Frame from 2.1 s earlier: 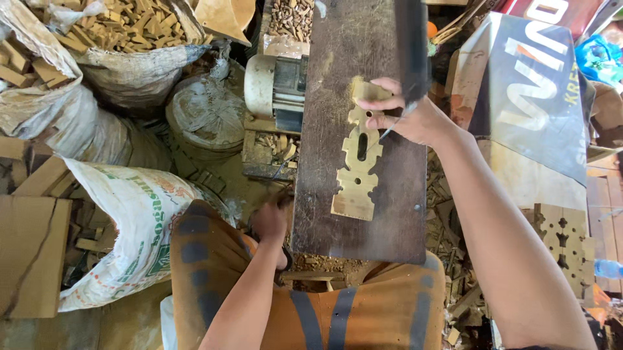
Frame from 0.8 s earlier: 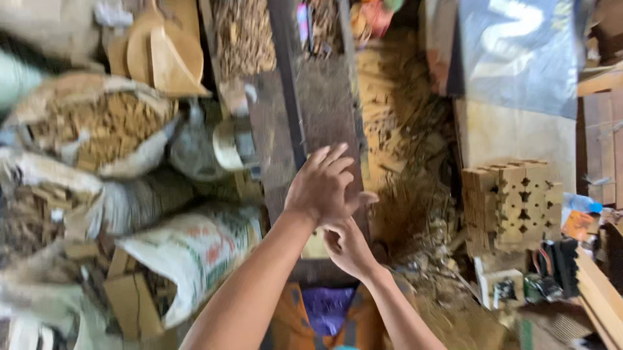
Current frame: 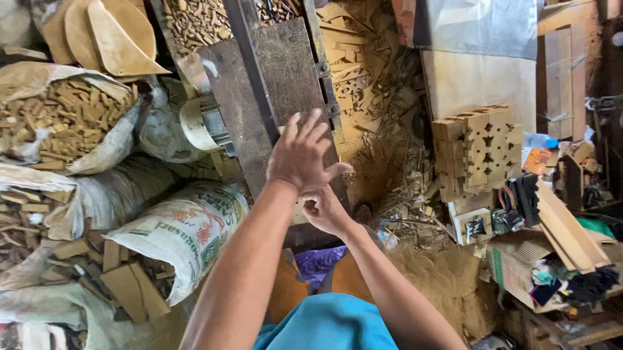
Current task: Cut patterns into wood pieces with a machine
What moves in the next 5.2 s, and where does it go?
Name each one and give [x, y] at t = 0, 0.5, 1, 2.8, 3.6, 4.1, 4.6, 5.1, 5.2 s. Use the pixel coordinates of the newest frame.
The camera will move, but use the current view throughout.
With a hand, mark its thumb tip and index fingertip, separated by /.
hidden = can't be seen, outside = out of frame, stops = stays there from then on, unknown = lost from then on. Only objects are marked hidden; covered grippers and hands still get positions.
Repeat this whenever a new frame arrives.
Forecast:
carved wood piece with open oval slot: [300, 209] [290, 170] [305, 260] [493, 189] [493, 189] [493, 189] hidden hidden hidden
carved wood piece with drilled holes and oval outline: [476, 151] [476, 151] [476, 151] [476, 151] [488, 158] [505, 187] [422, 225] [286, 245] [282, 229]
left hand: [349, 172]/[326, 150] [247, 176]/[250, 157] [292, 273]/[293, 266] [339, 232]/[338, 222] [378, 222]/[376, 220] [394, 232]/[392, 225] [427, 268]/[423, 258] [289, 234]/[274, 225] [287, 220]/[280, 213]
right hand: [309, 206]/[300, 200] [284, 212]/[311, 187] [330, 276]/[334, 251] [485, 178]/[500, 177] [473, 179]/[478, 178] [511, 210]/[480, 193] [414, 272]/[418, 250] [312, 282]/[319, 253] [308, 268]/[312, 238]

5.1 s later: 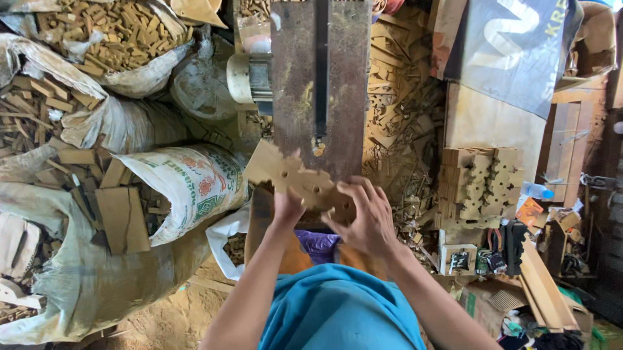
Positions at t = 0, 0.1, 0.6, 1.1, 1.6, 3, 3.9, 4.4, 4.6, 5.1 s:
carved wood piece with drilled holes and oval outline: [304, 185] [303, 172] [304, 153] [306, 145] [311, 144] [291, 120] [325, 154] [314, 155] [315, 156] [318, 152]
left hand: [304, 184]/[289, 176] [304, 173]/[298, 167] [308, 163]/[317, 156] [321, 158]/[321, 153] [274, 152]/[258, 138] [369, 111]/[364, 104] [370, 101]/[371, 88] [298, 189]/[285, 174] [300, 196]/[293, 185] [276, 172]/[272, 174]
right hand: [324, 218]/[341, 188] [321, 208]/[335, 177] [321, 184]/[333, 158] [320, 179]/[336, 154] [324, 176]/[335, 151] [320, 160]/[321, 149] [354, 161]/[356, 158] [335, 178]/[331, 175] [333, 138]/[330, 123] [316, 144]/[319, 122]

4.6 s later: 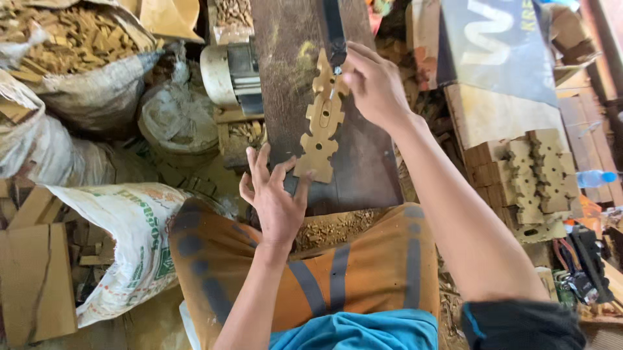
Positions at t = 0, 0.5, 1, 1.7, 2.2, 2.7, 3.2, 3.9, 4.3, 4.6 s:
left hand: [311, 175]/[297, 166] [270, 190]/[265, 198] [265, 194]/[263, 198] [314, 185]/[302, 153] [310, 176]/[305, 156] [316, 176]/[311, 160] [330, 175]/[320, 162] [336, 175]/[327, 160] [338, 172]/[327, 159] [338, 170]/[328, 159]
right hand: [348, 80]/[340, 62] [323, 99]/[323, 72] [325, 101]/[330, 69] [323, 98]/[330, 77] [322, 97]/[328, 67] [322, 95]/[326, 68] [321, 97]/[317, 61] [320, 95]/[316, 65] [317, 94]/[316, 62] [317, 92]/[313, 61]

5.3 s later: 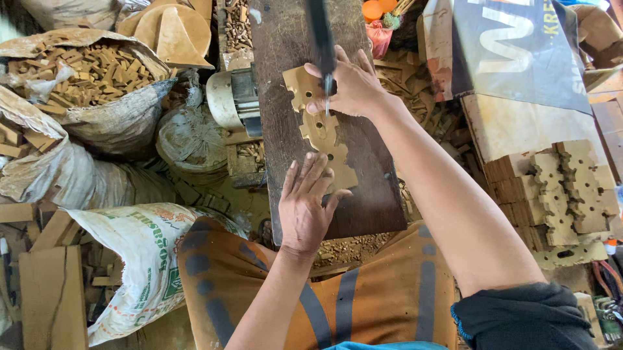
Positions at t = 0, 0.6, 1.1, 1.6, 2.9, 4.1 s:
carved wood piece with drilled holes and oval outline: [319, 126] [318, 126] [316, 123] [315, 125] [311, 136] [314, 142]
left hand: [347, 189]/[333, 175] [363, 183]/[344, 169] [357, 180]/[349, 169] [277, 120]/[291, 103] [261, 163]/[271, 149] [282, 203]/[284, 181]
right hand: [305, 110]/[306, 66] [299, 109]/[300, 69] [349, 154]/[352, 153] [335, 181]/[349, 150] [365, 145]/[357, 126] [341, 114]/[330, 104]

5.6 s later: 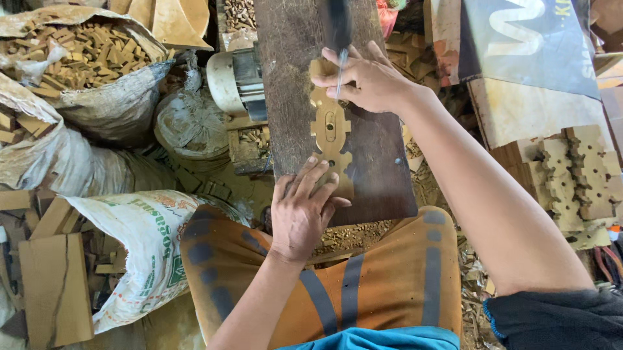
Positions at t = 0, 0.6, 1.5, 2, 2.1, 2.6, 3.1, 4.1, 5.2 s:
carved wood piece with drilled holes and oval outline: [330, 127] [330, 125] [328, 120] [327, 118] [327, 117] [327, 116] [327, 113] [326, 110] [324, 109]
left hand: [343, 194]/[336, 181] [350, 191]/[339, 177] [345, 188]/[336, 174] [343, 185]/[336, 174] [345, 185]/[336, 173] [346, 183]/[335, 172] [346, 181]/[335, 167] [344, 177]/[334, 162] [368, 168]/[348, 153]
right hand: [330, 90]/[311, 82] [328, 88]/[309, 81] [324, 92]/[309, 81] [322, 84]/[309, 77] [323, 85]/[309, 79] [322, 82]/[309, 76] [323, 81]/[310, 74] [321, 78]/[309, 70] [308, 75]/[302, 68]

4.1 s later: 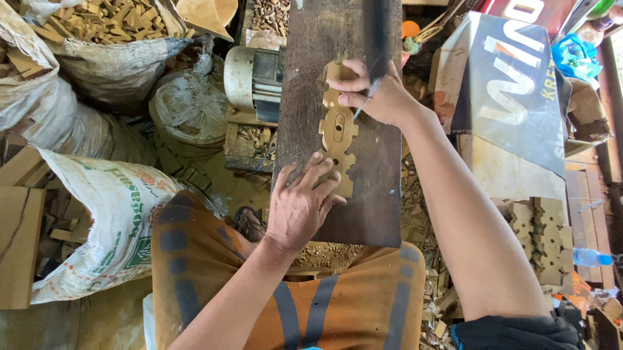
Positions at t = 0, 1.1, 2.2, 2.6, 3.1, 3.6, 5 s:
carved wood piece with drilled holes and oval outline: [339, 128] [337, 127] [334, 127] [333, 128] [331, 131] [330, 137] [336, 146]
left hand: [342, 196]/[336, 179] [367, 192]/[351, 174] [297, 114]/[317, 98] [280, 119]/[306, 99] [269, 131]/[292, 116] [267, 153]/[285, 148] [316, 212]/[319, 192]
right hand: [340, 97]/[329, 87] [329, 92]/[323, 84] [348, 184]/[358, 165] [358, 182]/[364, 158] [372, 174]/[368, 151] [382, 154]/[370, 136] [355, 117]/[350, 110]

